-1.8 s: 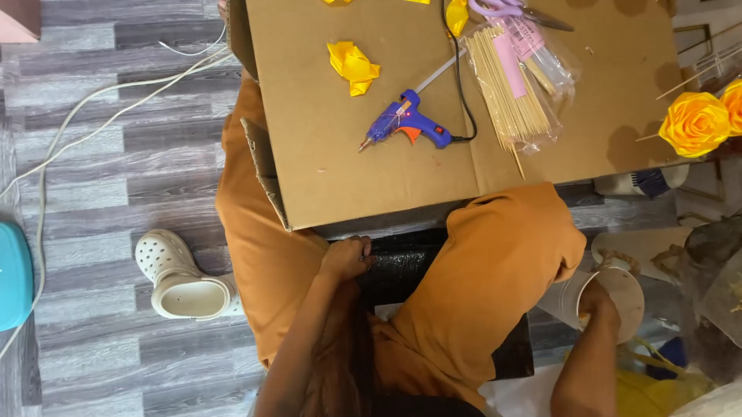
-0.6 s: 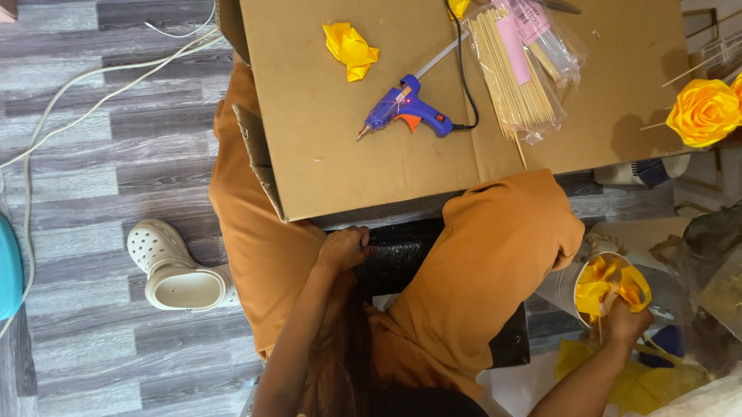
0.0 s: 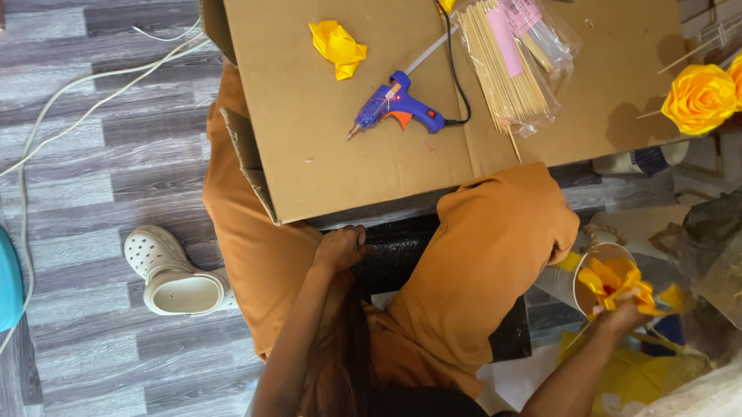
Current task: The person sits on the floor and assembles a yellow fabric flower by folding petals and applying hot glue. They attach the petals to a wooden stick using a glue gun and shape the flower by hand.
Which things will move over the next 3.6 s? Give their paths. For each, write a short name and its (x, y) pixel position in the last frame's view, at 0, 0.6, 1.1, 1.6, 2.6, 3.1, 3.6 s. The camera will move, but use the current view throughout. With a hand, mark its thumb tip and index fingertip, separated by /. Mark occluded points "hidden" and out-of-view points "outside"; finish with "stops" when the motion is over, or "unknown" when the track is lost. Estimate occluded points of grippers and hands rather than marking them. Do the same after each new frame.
bunch of yellow fabric petals: (617, 285) (613, 276) (650, 276) (609, 130) (334, 51) (347, 34) (342, 54)
pink ribbon piece: hidden hidden (621, 241) (542, 112) (338, 41) (337, 66) (335, 92)
white ribbon piece: hidden (597, 295) (638, 298) (606, 178) (374, 47) (361, 46) (341, 38)
wooden stick with yellow bud: (579, 335) (584, 321) (598, 312) (537, 237) (386, 51) (410, 80) (394, 39)
left hand: (367, 248)/(357, 245) (368, 247)/(357, 247) (367, 250)/(358, 246) (366, 250)/(357, 246) (375, 225)/(372, 214) (352, 70)/(340, 29) (333, 51)/(330, 39)
right hand: (632, 289)/(645, 286) (614, 289)/(634, 292) (670, 278)/(661, 260) (591, 148)/(579, 144) (345, 28)/(363, 33) (360, 33)/(352, 36) (345, 19)/(347, 36)

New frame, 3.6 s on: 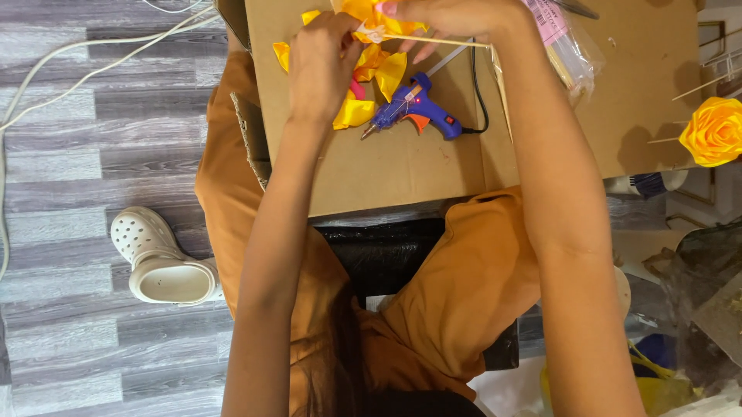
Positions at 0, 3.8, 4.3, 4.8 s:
pink ribbon piece: (356, 88) (345, 28) (331, 0) (307, 37)
wooden stick with yellow bud: (427, 39) hidden hidden (389, 39)
left hand: (358, 44)/(357, 31) (361, 27)/(362, 18) outside/(351, 0) outside/(335, 4)

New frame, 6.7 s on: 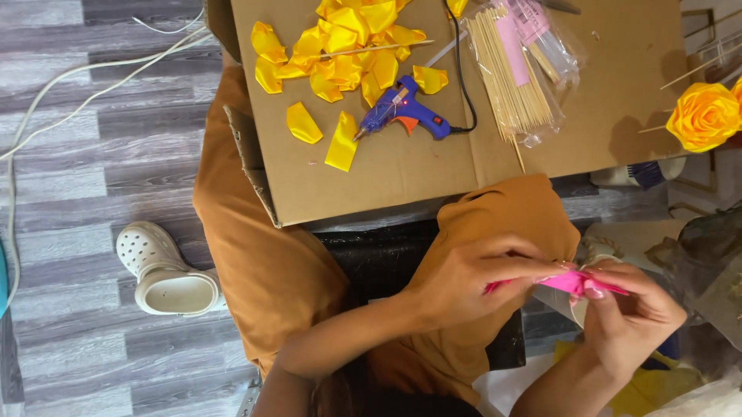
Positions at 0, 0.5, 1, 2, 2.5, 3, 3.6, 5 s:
pink ribbon piece: (565, 281) (587, 291) hidden hidden hidden hidden hidden hidden
wooden stick with yellow bud: (369, 49) (369, 49) (369, 49) (369, 49) (369, 49) (369, 49) (358, 55) (443, 124)
left hand: (538, 273)/(561, 269) (463, 353)/(580, 290) (270, 299)/(280, 299) (318, 258)/(318, 251) (327, 252)/(330, 251) (339, 261)/(332, 260) (356, 158)/(356, 176) (309, 144)/(331, 162)
right hand: (587, 279)/(594, 273) (584, 291)/(591, 289) (646, 214)/(652, 237) unknown

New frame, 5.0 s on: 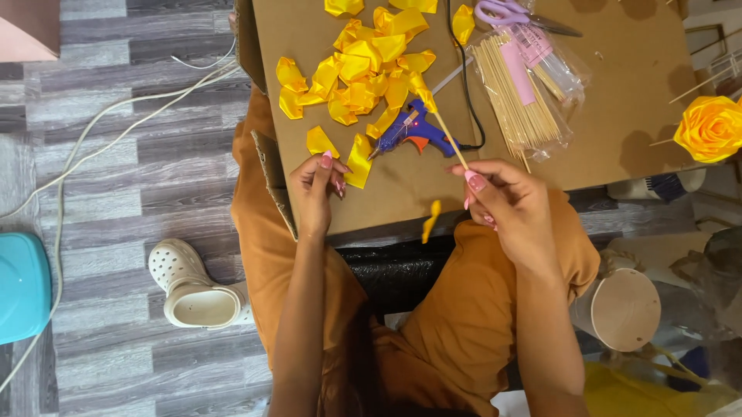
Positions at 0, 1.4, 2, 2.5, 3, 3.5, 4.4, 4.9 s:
blue hot glue gun: (412, 126) (412, 126) (412, 126) (412, 126) (412, 126) (412, 126) (424, 127) (533, 68)
wooden stick with yellow bud: (445, 130) (466, 129) (531, 123) (479, 135) (424, 138) (427, 75) (455, 55) (455, 55)
long yellow ribbon petal: (359, 161) (359, 161) (359, 161) (359, 161) (361, 163) (326, 146) (327, 134) (338, 141)
small folded yellow petal: (431, 220) (456, 217) (386, 163) (328, 117) (319, 121) stops
left hand: (326, 155)/(346, 171) (450, 217)/(456, 205) (318, 107)/(320, 101) (331, 132)/(330, 114) (357, 140)/(350, 134) (313, 137)/(314, 135) (315, 151)/(311, 149) (322, 149)/(319, 147)
right hand: (472, 178)/(458, 164) (479, 180)/(463, 176) (528, 173)/(512, 167) (486, 181)/(478, 165) (459, 169)/(446, 160) (454, 84)/(455, 68) (430, 152)/(439, 127) (505, 93)/(499, 85)

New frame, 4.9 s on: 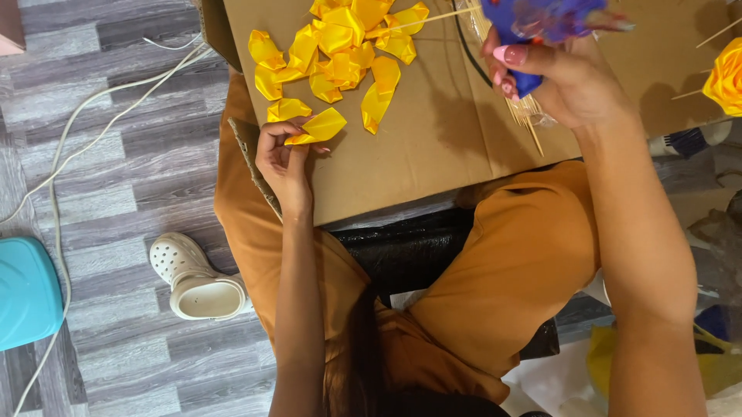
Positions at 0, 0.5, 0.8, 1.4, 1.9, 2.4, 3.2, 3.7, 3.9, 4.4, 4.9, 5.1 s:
blue hot glue gun: (536, 25) (419, 92) (428, 102) (430, 91) (405, 122) (414, 84) stops
long yellow ribbon petal: (318, 127) (389, 165) (382, 165) (385, 161) (383, 157) (373, 164) (365, 169) stops
left hand: (303, 137)/(298, 136) (375, 163)/(375, 164) (364, 170)/(360, 153) (386, 168)/(380, 162) (389, 170)/(397, 165) (355, 165)/(367, 170) (347, 169)/(360, 182) stops
right hand: (502, 58)/(495, 49) (405, 132)/(401, 98) (400, 145)/(407, 113) (398, 132)/(412, 92) (391, 165)/(384, 124) (415, 116)/(436, 89) (428, 96)/(450, 65) stops

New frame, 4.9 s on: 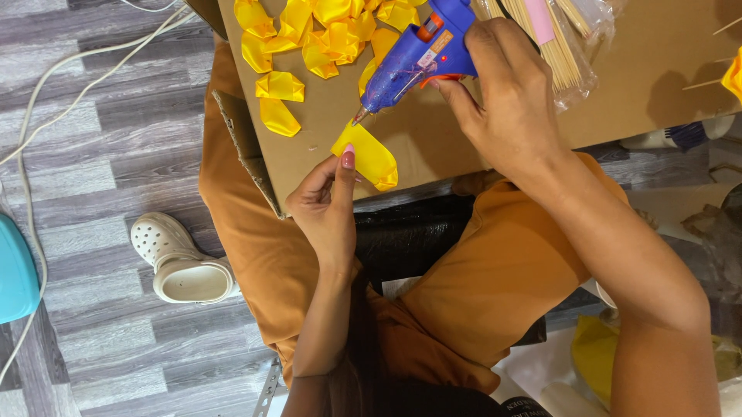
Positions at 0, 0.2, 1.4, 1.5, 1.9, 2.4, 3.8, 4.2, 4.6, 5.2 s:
blue hot glue gun: (421, 54) (421, 55) (418, 59) (418, 59) (440, 87) (450, 89) stops
long yellow ribbon petal: (368, 155) (367, 155) (371, 157) (373, 157) (387, 167) (392, 160) (371, 177) (371, 178) (367, 183) (363, 185)
left hand: (348, 154)/(362, 167) (348, 153)/(360, 163) (353, 156)/(361, 161) (354, 156)/(363, 160) (370, 166)/(376, 178) (373, 159)/(383, 167) (343, 165)/(359, 151) (344, 154)/(362, 148) (342, 153)/(358, 151) (348, 150)/(361, 154)
right hand: (440, 75)/(465, 41) (437, 76)/(467, 45) (432, 76)/(458, 41) (432, 76)/(458, 46) (441, 117)/(463, 104) (456, 100)/(463, 74) (377, 167)/(356, 158) (384, 163)/(357, 157) (387, 172)/(360, 158) (377, 181)/(368, 172)

